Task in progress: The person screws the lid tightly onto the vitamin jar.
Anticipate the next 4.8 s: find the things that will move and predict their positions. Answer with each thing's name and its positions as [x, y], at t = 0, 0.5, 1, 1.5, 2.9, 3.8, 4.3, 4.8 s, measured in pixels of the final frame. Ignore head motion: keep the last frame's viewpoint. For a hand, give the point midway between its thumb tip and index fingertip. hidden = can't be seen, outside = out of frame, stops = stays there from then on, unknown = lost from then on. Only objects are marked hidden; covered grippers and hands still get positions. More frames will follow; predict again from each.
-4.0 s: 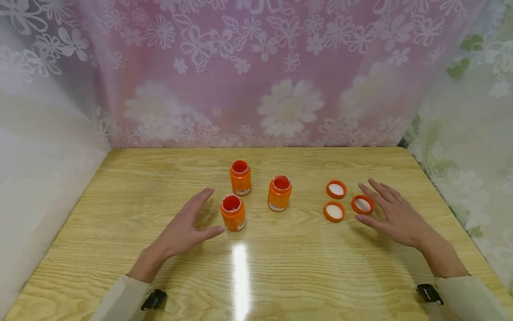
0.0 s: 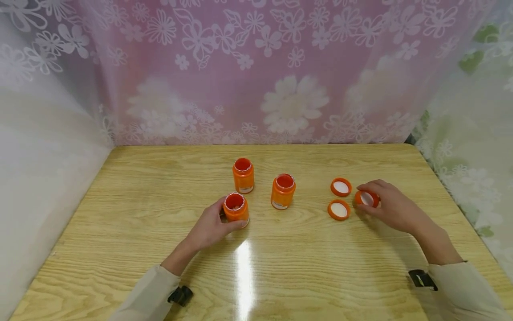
orange screw-on jar lid: [366, 199] [356, 188] [319, 185] [285, 185] [239, 187] [233, 197] [234, 200] [234, 201]
right hand: [363, 199] [352, 190] [318, 187] [284, 187] [242, 188] [237, 200] [235, 202] [235, 204]

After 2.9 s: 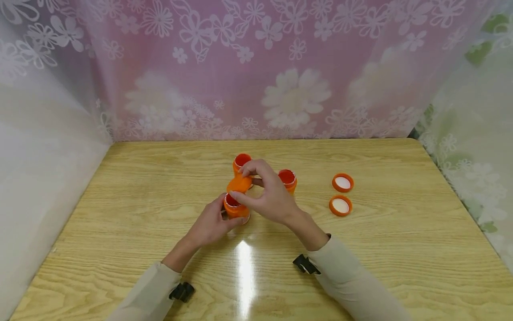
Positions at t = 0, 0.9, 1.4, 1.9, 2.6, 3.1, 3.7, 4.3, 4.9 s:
orange screw-on jar lid: [240, 185] [233, 194] stops
right hand: [242, 185] [238, 198] [236, 199] [235, 201] [235, 205] stops

